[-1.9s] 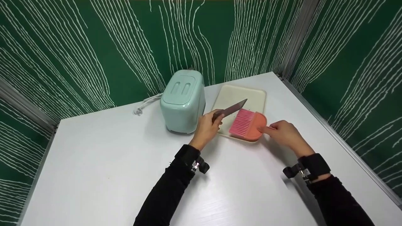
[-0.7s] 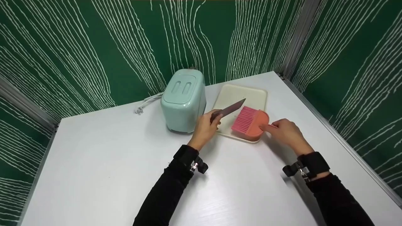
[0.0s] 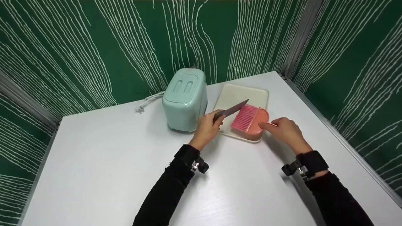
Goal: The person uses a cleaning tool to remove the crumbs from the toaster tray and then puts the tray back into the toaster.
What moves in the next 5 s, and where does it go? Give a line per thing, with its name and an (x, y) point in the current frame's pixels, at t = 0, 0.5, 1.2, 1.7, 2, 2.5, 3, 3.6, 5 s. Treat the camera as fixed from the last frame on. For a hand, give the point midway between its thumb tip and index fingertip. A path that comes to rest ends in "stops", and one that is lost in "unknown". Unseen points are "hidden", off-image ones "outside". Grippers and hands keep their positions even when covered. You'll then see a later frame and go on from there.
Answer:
orange hand brush with pink bristles: (254, 121) (252, 124) (250, 124) (254, 116) (255, 119) (253, 123) (255, 121) (257, 120) (284, 105)
metal toaster crumb tray: (231, 110) (231, 110) (228, 108) (228, 110) (230, 109) (229, 108) (228, 107) (232, 109) (223, 109)
left hand: (234, 114) (234, 113) (230, 112) (232, 113) (233, 113) (232, 111) (231, 110) (235, 112) (225, 115)
right hand: (274, 127) (274, 128) (272, 128) (275, 124) (273, 126) (274, 128) (275, 127) (278, 126) (302, 114)

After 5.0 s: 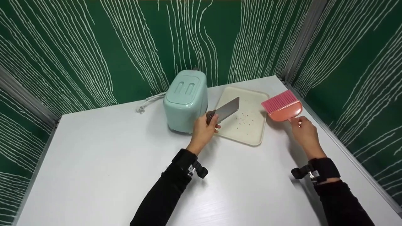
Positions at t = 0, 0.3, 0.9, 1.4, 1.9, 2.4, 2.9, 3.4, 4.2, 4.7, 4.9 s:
orange hand brush with pink bristles: (284, 109) (292, 111) (296, 118) (294, 123) stops
metal toaster crumb tray: (224, 111) (224, 111) (223, 112) (223, 112) (223, 113) (220, 109) (218, 112) (214, 124) (184, 137) (176, 146) (174, 148)
left hand: (226, 118) (225, 118) (225, 119) (225, 118) (224, 118) (221, 116) (220, 119) (212, 128) (176, 138) (168, 148) (166, 150)
right hand: (302, 119) (308, 121) (310, 129) (307, 133) (304, 133) (288, 128) (272, 128) (258, 128) (235, 115) (210, 107) (203, 105)

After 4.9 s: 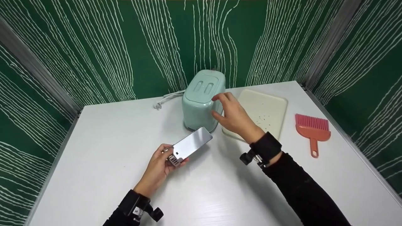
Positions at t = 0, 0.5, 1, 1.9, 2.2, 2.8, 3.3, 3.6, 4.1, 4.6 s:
metal toaster crumb tray: (190, 146) (184, 149) (182, 149) (186, 146) (188, 143) (191, 141) (192, 140) stops
left hand: (182, 147) (178, 153) (178, 157) (184, 154) (187, 153) (192, 147) (194, 143) stops
right hand: (221, 105) (207, 104) stops

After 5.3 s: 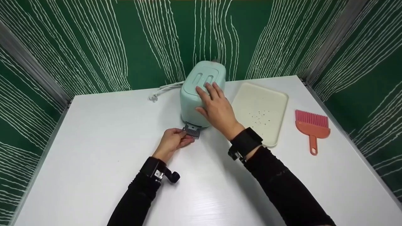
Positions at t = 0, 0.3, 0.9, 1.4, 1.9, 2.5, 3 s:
left hand: (195, 132) (196, 129) (197, 127) (197, 125) (198, 124) (201, 128) (201, 126)

